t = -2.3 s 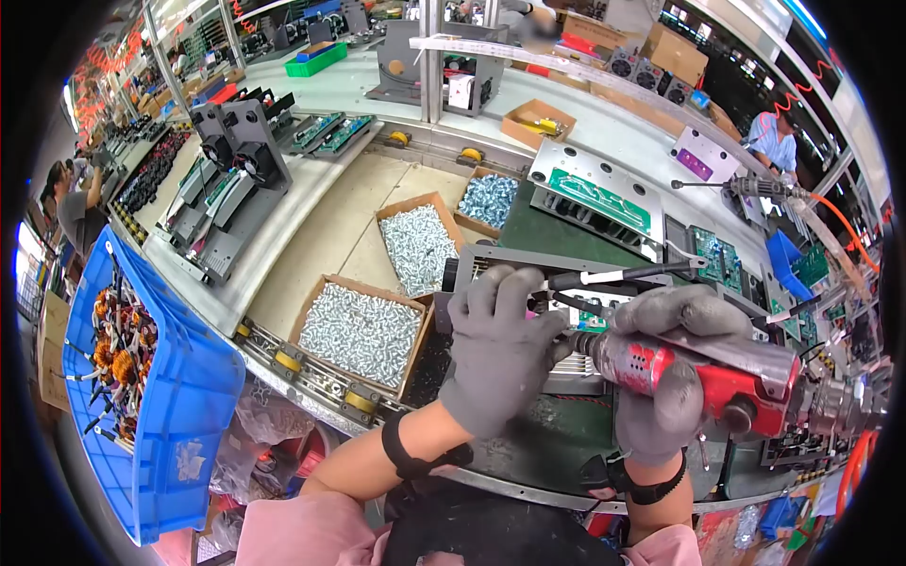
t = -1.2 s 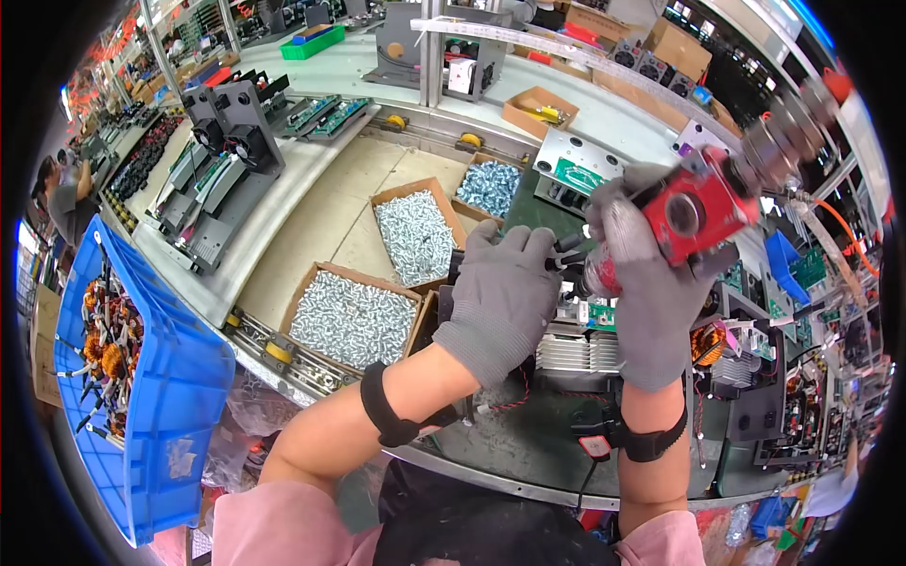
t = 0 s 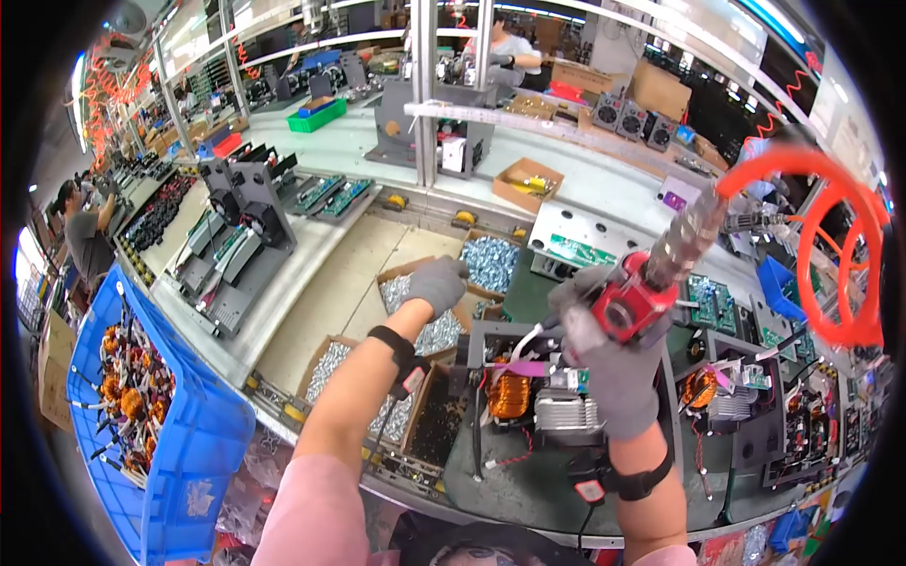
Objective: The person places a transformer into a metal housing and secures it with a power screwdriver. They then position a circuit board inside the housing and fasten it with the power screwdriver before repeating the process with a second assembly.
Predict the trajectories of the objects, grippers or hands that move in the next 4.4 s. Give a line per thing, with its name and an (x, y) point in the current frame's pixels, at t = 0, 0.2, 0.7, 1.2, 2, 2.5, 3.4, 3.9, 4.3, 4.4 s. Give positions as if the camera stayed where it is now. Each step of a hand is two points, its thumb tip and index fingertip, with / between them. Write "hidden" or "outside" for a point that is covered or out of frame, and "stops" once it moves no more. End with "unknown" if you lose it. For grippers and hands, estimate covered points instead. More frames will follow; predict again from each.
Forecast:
red pneumatic screwdriver: (626, 303) (699, 362) (813, 442) (840, 458) (806, 403) (802, 392) (805, 322) (804, 318) (797, 339) (801, 341)
metal housing with coil and circuit board: (729, 396) (729, 396) (729, 396) (729, 396) (729, 396) (730, 391) (736, 390) (746, 388) stops
left hand: (462, 280)/(463, 277) (476, 279)/(476, 276) (483, 188)/(488, 187) (767, 394)/(767, 380) (744, 375)/(747, 370) (724, 378)/(735, 364) (738, 358)/(743, 347) (752, 294)/(750, 253) (467, 276)/(463, 270) (473, 276)/(472, 271)
right hand: (569, 310)/(586, 281) (655, 350)/(683, 298) (827, 445)/(845, 400) unknown

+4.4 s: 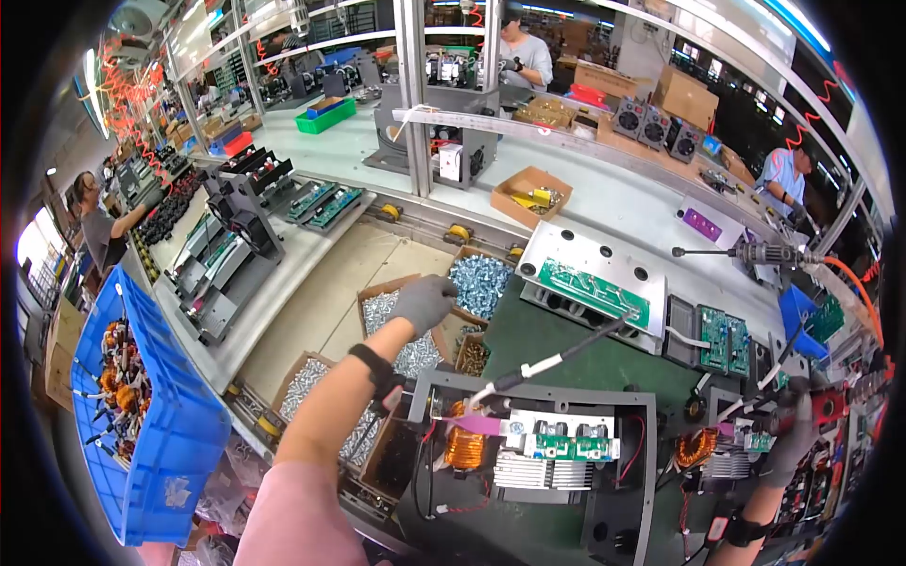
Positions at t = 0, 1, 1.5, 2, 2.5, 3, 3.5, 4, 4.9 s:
red pneumatic screwdriver: (813, 410) (825, 421) (844, 451) outside outside outside (779, 482) (750, 436) (719, 466)
metal housing with coil and circuit board: (545, 450) (545, 450) (545, 450) (545, 450) (545, 450) (545, 450) (545, 450) (545, 450) (588, 465)
brass screw: hidden hidden hidden hidden (551, 505) (581, 506) (634, 429) (608, 487) hidden
left hand: (451, 302)/(452, 296) (497, 398)/(510, 381) (481, 358)/(490, 343) (472, 462)/(485, 463) (545, 488)/(552, 508) (574, 483)/(581, 506) (574, 486)/(569, 429) (585, 453)/(593, 406) (593, 432)/(592, 399)
right hand: (805, 396)/(815, 373) (818, 403)/(820, 391) (861, 431)/(865, 409) unknown

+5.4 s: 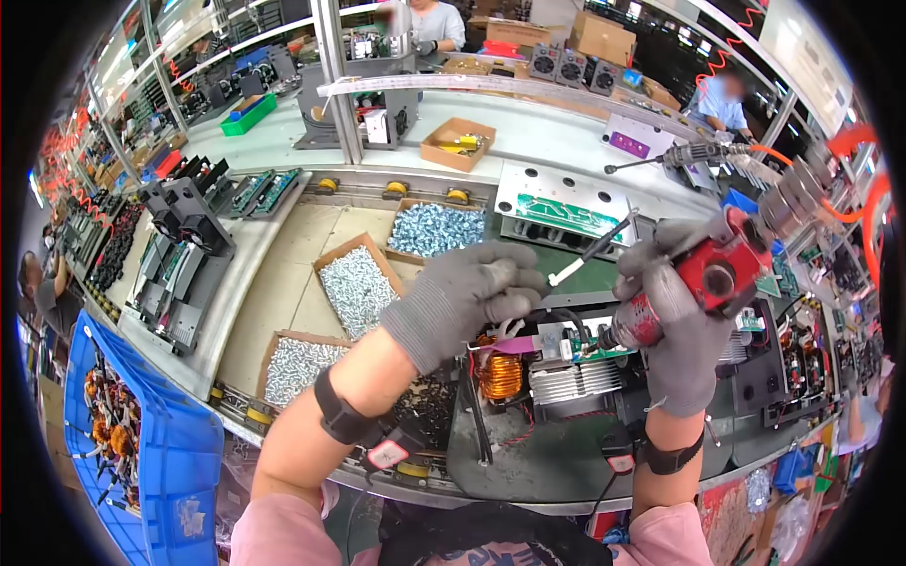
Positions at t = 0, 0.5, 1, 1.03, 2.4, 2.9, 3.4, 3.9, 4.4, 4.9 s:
red pneumatic screwdriver: (694, 283) (705, 265) (788, 391) (793, 395) (789, 334) (720, 282) (696, 271) (655, 238) (659, 239) (677, 195)
metal housing with coil and circuit board: (569, 358) (569, 358) (569, 358) (569, 358) (569, 358) (554, 351) (525, 346) (528, 352) (535, 357) (535, 357)
brass screw: hidden hidden (607, 328) (610, 329) (662, 266) (605, 339) hidden hidden hidden hidden
left hand: (519, 263)/(529, 259) (569, 257)/(561, 301) (618, 287)/(599, 337) (623, 290)/(604, 341) (614, 304)/(584, 313) (574, 328)/(554, 307) (546, 303)/(534, 279) (542, 302)/(528, 286) (485, 319)/(472, 301) (491, 289)/(486, 281)
right hand: (650, 273)/(673, 234) (668, 250)/(692, 210) (821, 409)/(831, 317) (819, 420)/(835, 327) (799, 300)/(813, 266) (727, 251)/(712, 243) (673, 239)/(675, 231) (609, 237)/(613, 223) (609, 246)/(610, 213) (659, 228)/(656, 196)

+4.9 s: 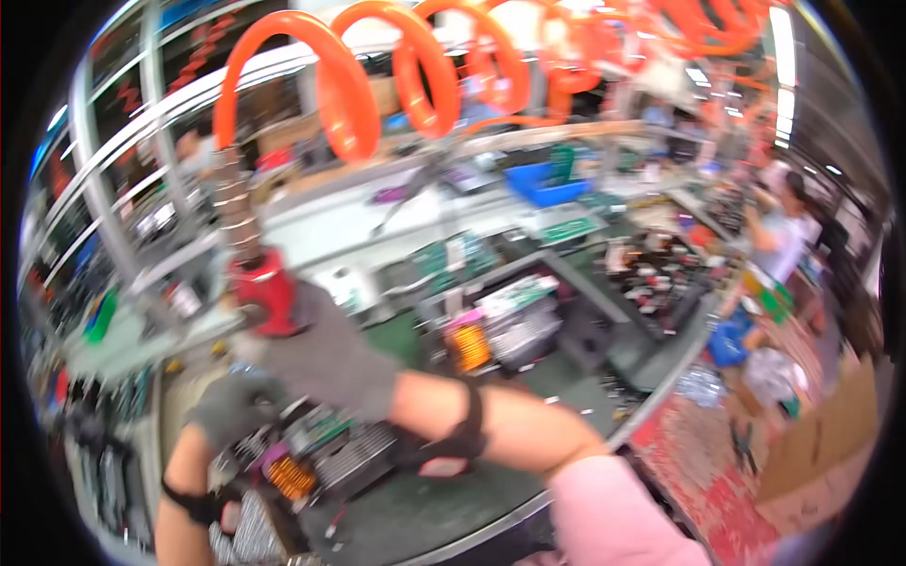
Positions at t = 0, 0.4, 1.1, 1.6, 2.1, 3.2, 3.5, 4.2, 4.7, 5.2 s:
red pneumatic screwdriver: (263, 300) (621, 255) (646, 269) (597, 201) (553, 197) (575, 225) (568, 229) (547, 209) (583, 187) (579, 207)
brass screw: hidden hidden (521, 279) (506, 273) (494, 268) hidden hidden hidden hidden hidden
left hand: (266, 410)/(266, 405) (422, 273)/(423, 285) (518, 259)/(527, 285) (448, 265)/(433, 274) (480, 293)/(477, 276) (488, 286)/(471, 287) (489, 285)/(472, 287) (446, 266)/(450, 266) (468, 235)/(477, 236) (475, 215)/(479, 232)
right hand: (248, 341)/(252, 312) (572, 239)/(602, 186) (647, 264)/(654, 236) (612, 174)/(599, 168) (560, 163)/(548, 167) (571, 203)/(565, 199) (554, 217)/(554, 201) (525, 200)/(528, 184) (608, 168)/(609, 129) (589, 204)/(604, 154)

